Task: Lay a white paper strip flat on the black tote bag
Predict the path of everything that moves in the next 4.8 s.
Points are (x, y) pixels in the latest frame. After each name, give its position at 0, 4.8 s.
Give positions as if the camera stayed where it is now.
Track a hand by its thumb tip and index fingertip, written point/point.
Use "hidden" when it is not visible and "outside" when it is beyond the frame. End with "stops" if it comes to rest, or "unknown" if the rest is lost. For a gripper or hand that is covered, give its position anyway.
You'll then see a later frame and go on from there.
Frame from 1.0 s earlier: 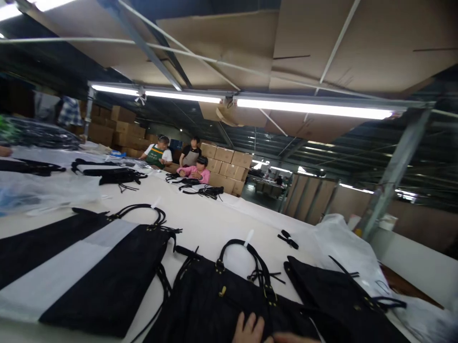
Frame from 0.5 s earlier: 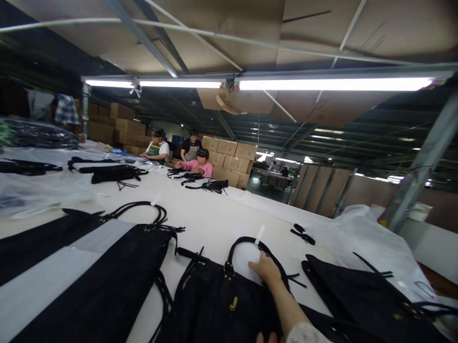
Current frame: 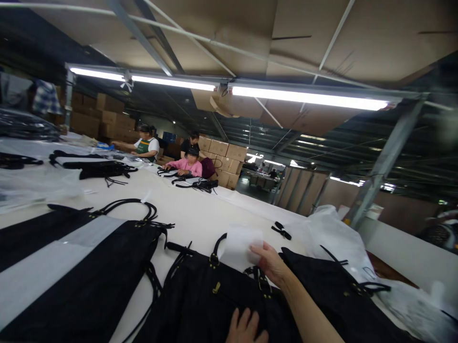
white paper strip: (240, 250) (232, 337)
black tote bag: (218, 307) (230, 342)
left hand: outside/(267, 335) outside
right hand: (250, 247)/(246, 243) (269, 283)/(267, 290)

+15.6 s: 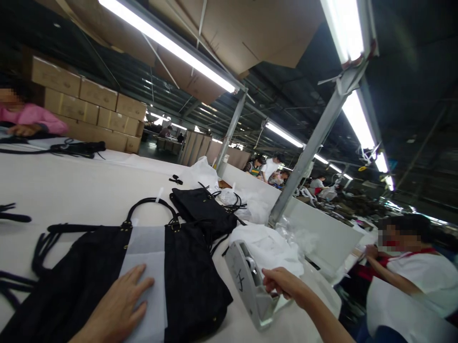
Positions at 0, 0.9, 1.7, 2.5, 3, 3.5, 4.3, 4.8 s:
piece of clear tape: hidden (195, 278) (157, 256) (156, 256) (155, 252) (155, 252) hidden hidden
left hand: (138, 301)/(150, 282) (142, 306)/(150, 275) (160, 286)/(160, 267) (162, 285)/(159, 264) (161, 286)/(159, 264) (160, 284)/(160, 265) (145, 284)/(147, 270) (145, 282)/(147, 276)
right hand: (263, 270)/(263, 286) (187, 275)/(184, 282) (155, 250)/(157, 254) (155, 249)/(156, 254) (161, 239)/(165, 241) (156, 245)/(163, 239) (265, 272)/(266, 285) (282, 303)/(285, 312)

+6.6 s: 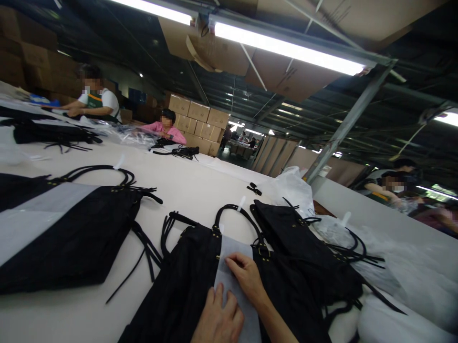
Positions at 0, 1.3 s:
left hand: outside/(240, 306) (240, 336)/(243, 308)
right hand: (227, 259)/(226, 266) outside

